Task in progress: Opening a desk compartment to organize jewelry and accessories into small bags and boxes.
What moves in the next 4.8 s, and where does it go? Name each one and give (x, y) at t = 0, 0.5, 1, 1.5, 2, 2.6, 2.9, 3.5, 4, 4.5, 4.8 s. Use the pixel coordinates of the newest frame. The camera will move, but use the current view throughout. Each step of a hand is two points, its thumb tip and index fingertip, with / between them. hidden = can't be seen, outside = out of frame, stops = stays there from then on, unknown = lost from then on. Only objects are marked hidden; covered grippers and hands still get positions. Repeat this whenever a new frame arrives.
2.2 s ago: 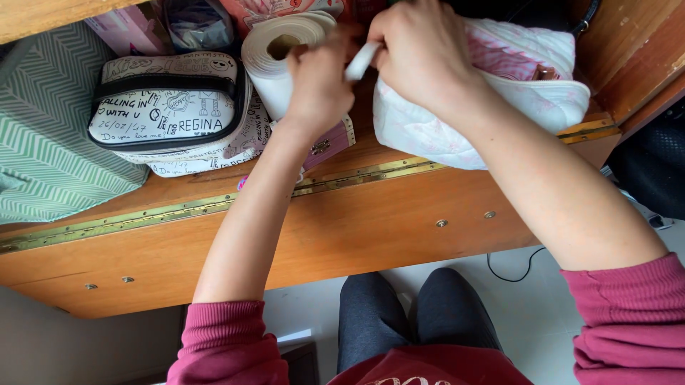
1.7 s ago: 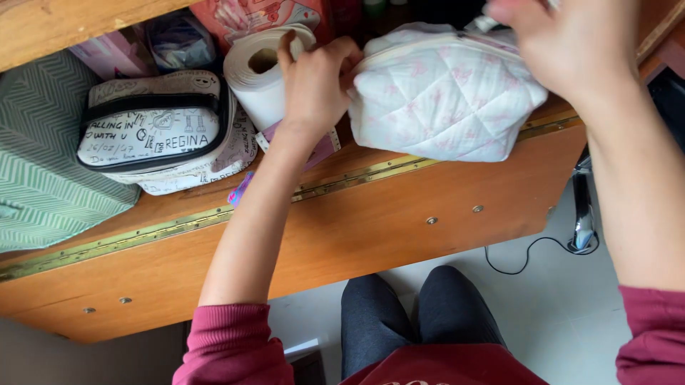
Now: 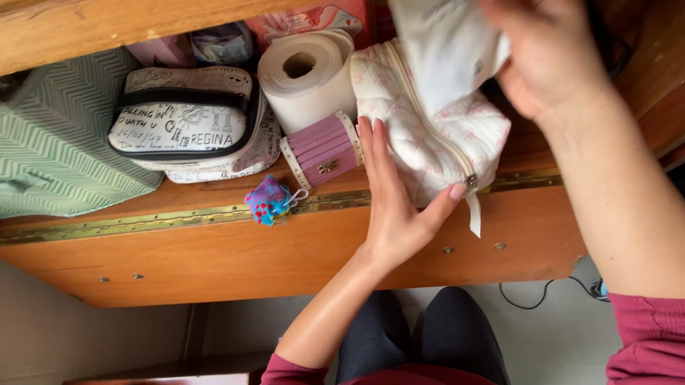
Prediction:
white quilted floral zipper pouch: (433, 134) (436, 128) (442, 96) (465, 59) (442, 69) stops
black leather purse: hidden (518, 20) (525, 20) (560, 20) (539, 33) (506, 53) stops
pink wooden jewelry box: (321, 152) (321, 152) (321, 152) (321, 152) (298, 169) (319, 162) (327, 161) (339, 156) (341, 149) (333, 138) (351, 131)
sheer pale blue drawstring bag: hidden hidden hidden hidden hidden hidden hidden hidden (358, 164) (356, 163) (369, 106)
bunch of gold and green bead jewelry: hidden hidden hidden hidden hidden hidden hidden hidden (350, 168) (350, 168) (357, 139)
left hand: (457, 187)/(379, 121) (451, 181)/(379, 102) (445, 150)/(399, 61) (459, 73)/(415, 14) (312, 197)/(259, 146) (339, 190)/(323, 130) (344, 193)/(329, 135) (344, 193)/(328, 129) (344, 202)/(300, 108) (340, 199)/(313, 108) (357, 181)/(333, 102)

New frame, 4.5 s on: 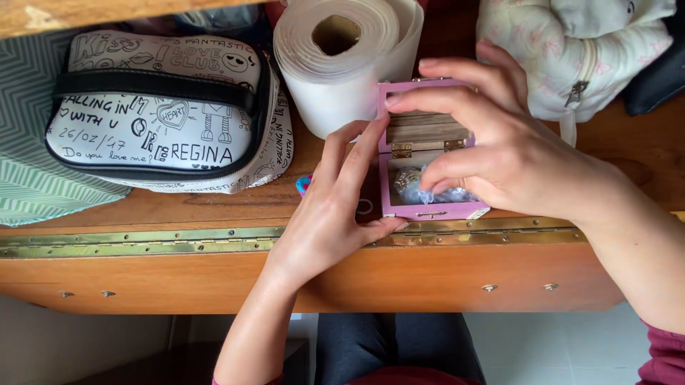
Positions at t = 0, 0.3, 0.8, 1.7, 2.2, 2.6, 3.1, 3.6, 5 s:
pink wooden jewelry box: (430, 176) (455, 162) (457, 183) stops
sheer pale blue drawstring bag: (430, 188) (487, 128) (500, 101) (374, 180) (381, 195) (372, 185) (425, 172) (497, 269) (543, 193)
shiny red charm pouch: hidden (490, 155) (504, 140) (373, 201) (367, 205) (349, 202) (438, 235) (534, 271) (489, 218)
bunch of gold and green bead jewelry: (407, 180) (440, 160) hidden hidden hidden hidden hidden (549, 197) (422, 298)
left hand: (400, 229)/(384, 112) (422, 206)/(410, 100) (447, 125)/(410, 16) (360, 105)/(348, 106) (361, 142)/(367, 137) (363, 143)/(356, 139) (373, 122)/(367, 127) (429, 295)/(429, 273) (397, 254)/(442, 230)
right hand: (443, 178)/(436, 180) (523, 75)/(526, 64) (507, 26)/(535, 8) (374, 122)/(399, 117) (402, 155)/(431, 156) (414, 178)/(429, 164) (511, 216)/(513, 146) (565, 224)/(527, 192) (620, 146)/(576, 163)

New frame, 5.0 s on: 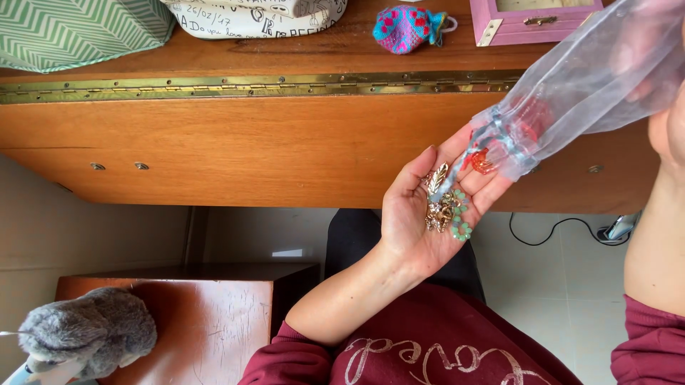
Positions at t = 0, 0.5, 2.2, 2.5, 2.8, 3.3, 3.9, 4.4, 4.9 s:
sheer pale blue drawstring bag: (583, 86) (554, 83) hidden (643, 38) (513, 249) stops
shiny red charm pouch: (519, 128) (480, 144) (598, 48) (598, 48) (598, 48) hidden hidden hidden hidden
bunch of gold and green bead jewelry: (445, 205) (439, 205) (448, 202) (456, 207) (438, 216) (444, 224) (527, 236) (541, 244) (513, 250)
small gold earring: hidden hidden hidden hidden hidden hidden hidden (520, 235) (490, 231)
left hand: (431, 146)/(478, 125) (425, 147)/(467, 127) (439, 145)/(487, 114) (436, 145)/(491, 109) (408, 155)/(465, 119) (428, 173)/(481, 140) (498, 185)/(568, 166) (503, 193)/(578, 168) (475, 201)/(524, 206)
right hand: (670, 26)/(616, 64) outside/(598, 39) unknown

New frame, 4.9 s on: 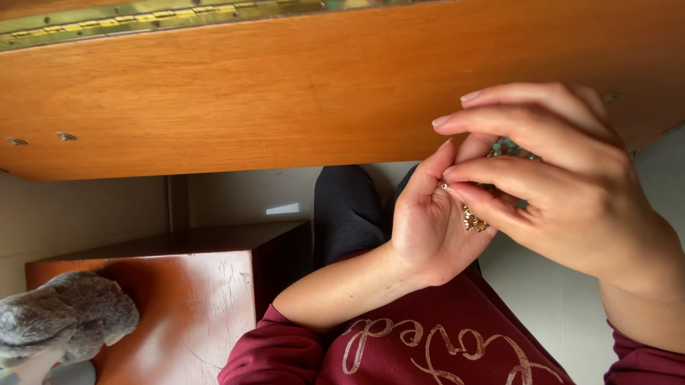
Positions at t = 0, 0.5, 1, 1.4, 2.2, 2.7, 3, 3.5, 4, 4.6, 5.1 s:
bunch of gold and green bead jewelry: (482, 203) (443, 186) (413, 159) (413, 161) (430, 171) (445, 166) (436, 161) (436, 177) (433, 180) (433, 180) (416, 179)
small gold earring: (443, 185) (440, 109) (437, 37) outside stops
left hand: (441, 153)/(492, 152) (412, 134)/(453, 127) (376, 116)/(431, 76) (374, 117)/(434, 73) (386, 122)/(455, 77) (386, 123)/(468, 76) (389, 126)/(469, 82) (375, 124)/(463, 75) (369, 126)/(465, 80) (385, 125)/(466, 83) (379, 134)/(445, 94)
right hand: (450, 186)/(460, 170) (408, 165)/(426, 163) outside (491, 45)/(489, 36) (421, 202)/(438, 181) (488, 166)/(512, 140) (426, 185)/(442, 188) (455, 190)/(483, 179) (417, 245)/(424, 209) (422, 217)/(426, 201) (495, 87)/(507, 84)

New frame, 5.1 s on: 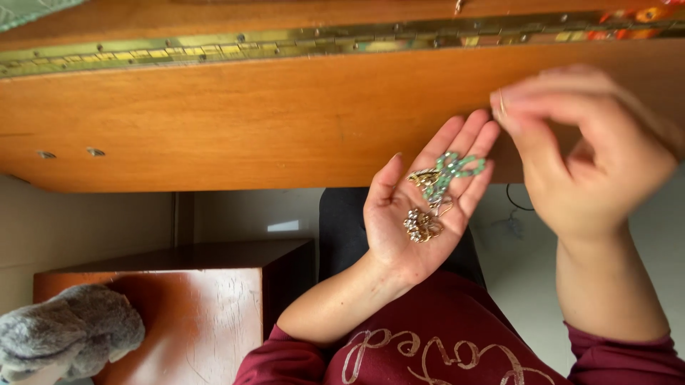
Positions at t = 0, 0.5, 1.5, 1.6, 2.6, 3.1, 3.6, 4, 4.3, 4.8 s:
sheer pale blue drawstring bag: (503, 230) (503, 230) (503, 230) (503, 230) (464, 220) (522, 317) (485, 344) (462, 345) (426, 333) (434, 336)
bunch of gold and green bead jewelry: (432, 195) (403, 197) hidden hidden hidden hidden hidden hidden hidden hidden
small gold earring: (502, 105) (481, 1) hidden hidden hidden hidden hidden hidden hidden hidden
left hand: (399, 151)/(461, 115) (373, 158)/(426, 122) (543, 259)/(570, 234) (545, 253)/(571, 234) (466, 225)/(479, 217) (496, 299)/(514, 293) (451, 343)/(474, 341) (416, 354)/(438, 351) (381, 340)/(402, 333) (390, 351)/(410, 342)
right hand: (513, 110)/(525, 107) (505, 15)/(506, 10) (492, 240)/(497, 224) (481, 235)/(487, 223) (461, 227)/(465, 228) (518, 310)/(529, 308) (530, 363)/(514, 345) (536, 372)/(508, 344) (535, 340)/(509, 328) (500, 336)/(463, 316)

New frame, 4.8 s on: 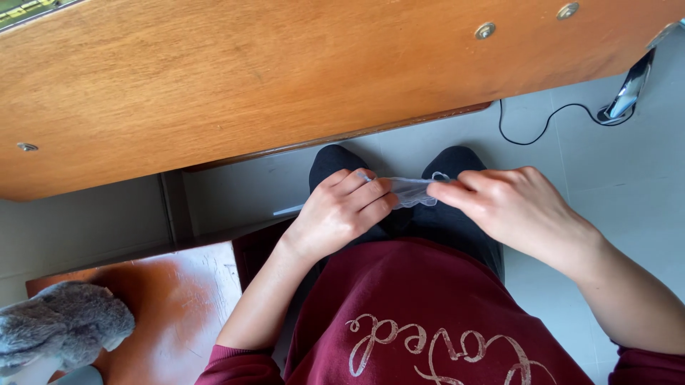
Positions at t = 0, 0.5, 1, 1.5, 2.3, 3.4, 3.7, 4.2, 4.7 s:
sheer pale blue drawstring bag: (410, 192) (413, 180) (412, 176) (417, 176) outside outside stops
small purple and blue knitted pouch: hidden hidden hidden hidden outside outside (340, 37) (358, 118) (379, 164)
bunch of gold and green bead jewelry: hidden hidden (443, 174) (458, 132) (500, 14) outside stops
left hand: (379, 211)/(391, 198) (392, 209)/(399, 196) (409, 213)/(414, 200) (398, 207)/(409, 193) (315, 58)/(316, 21) outside (352, 35)/outside (356, 112)/(352, 108) (381, 142)/(372, 143)
right hand: (469, 197)/(438, 187) (471, 166)/(448, 164) (470, 143)/(447, 146) (430, 181)/(429, 154) outside unknown

